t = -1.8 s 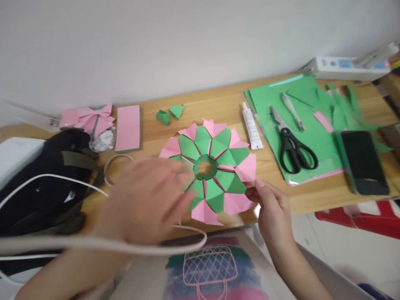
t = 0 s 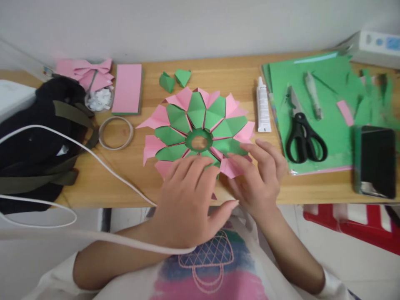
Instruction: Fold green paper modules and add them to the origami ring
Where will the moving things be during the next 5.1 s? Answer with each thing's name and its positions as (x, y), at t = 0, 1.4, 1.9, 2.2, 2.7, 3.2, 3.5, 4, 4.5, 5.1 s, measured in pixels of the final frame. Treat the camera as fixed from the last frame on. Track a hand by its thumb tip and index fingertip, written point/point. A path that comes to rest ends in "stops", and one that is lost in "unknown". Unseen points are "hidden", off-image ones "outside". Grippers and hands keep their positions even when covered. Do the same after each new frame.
left hand: (229, 192)/(219, 175) (199, 172)/(203, 167) (200, 171)/(204, 166) (201, 172)/(205, 166) (202, 171)/(204, 166) (204, 171)/(206, 165) (205, 171)/(207, 166) (204, 171)/(207, 167) (204, 175)/(210, 170) (206, 179)/(211, 173)
right hand: (231, 168)/(228, 158) (230, 169)/(228, 165) (231, 170)/(227, 167) (230, 171)/(225, 167) (228, 172)/(226, 168) (224, 171)/(225, 166) (226, 171)/(224, 167) (225, 172)/(223, 168) (224, 172)/(220, 170) (220, 171)/(219, 171)

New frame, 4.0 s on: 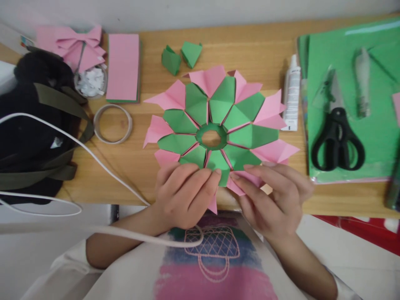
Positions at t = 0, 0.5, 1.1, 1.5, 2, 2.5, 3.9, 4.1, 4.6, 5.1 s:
pink and green origami ring: (211, 137) (211, 137) (209, 139) (211, 142) (209, 143) (210, 146) (202, 157) (204, 157) (207, 154) (207, 149)
left hand: (213, 181)/(217, 174) (213, 185)/(220, 178) (215, 189)/(221, 181) (216, 194)/(222, 185) (218, 194)/(221, 191) (218, 199)/(220, 191) (198, 197)/(197, 192) (197, 193)/(200, 193) (206, 190)/(205, 199) (210, 184)/(211, 199)
right hand: (238, 180)/(236, 177) (236, 180)/(233, 179) (232, 179)/(231, 180) (231, 181)/(230, 184) (237, 189)/(236, 183) (239, 192)/(232, 183) (217, 199)/(218, 201) (214, 198)/(216, 202) (218, 197)/(219, 201) (227, 193)/(226, 194)

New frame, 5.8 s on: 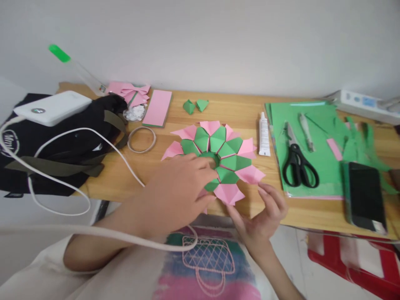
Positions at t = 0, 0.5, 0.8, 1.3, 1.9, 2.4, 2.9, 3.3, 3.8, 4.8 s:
pink and green origami ring: (210, 162) (209, 163) (207, 159) (209, 150) (210, 136) (211, 139) (206, 136) (206, 135) (211, 155) (211, 156)
left hand: (210, 192)/(212, 189) (167, 177)/(169, 161) (183, 179)/(185, 156) (196, 166)/(197, 153) (193, 152)/(192, 157) (194, 150)/(194, 152) (191, 150)/(193, 150) (191, 149)/(197, 143) (194, 166)/(205, 157) (195, 165)/(188, 146)
right hand: (230, 198)/(257, 185) (225, 197)/(235, 185) (219, 190)/(234, 174) (222, 176)/(225, 161) (224, 154)/(225, 144) (240, 157)/(243, 142) (218, 138)/(225, 115) (218, 143)/(220, 119) (223, 167)/(226, 139) (223, 166)/(221, 153)

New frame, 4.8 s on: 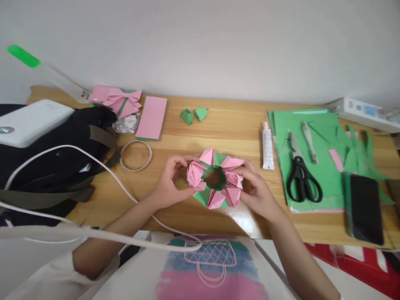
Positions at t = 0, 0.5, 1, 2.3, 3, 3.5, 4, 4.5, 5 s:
pink and green origami ring: (215, 178) (215, 180) (217, 180) (219, 186) (223, 185) (225, 186) (219, 187) (220, 173) (218, 161)
left hand: (198, 189)/(189, 168) (203, 189)/(207, 164) (206, 191)/(211, 154) (212, 193)/(213, 154) (229, 202)/(239, 163) (226, 196)/(236, 169) (199, 191)/(206, 150) (200, 182)/(204, 167) (205, 165)/(204, 151)
right hand: (228, 188)/(226, 174) (222, 185)/(226, 160) (219, 189)/(225, 157) (236, 181)/(240, 145) (261, 163)/(240, 137) (257, 169)/(251, 161) (240, 176)/(237, 176) (244, 167)/(238, 165) (232, 161)/(228, 155)

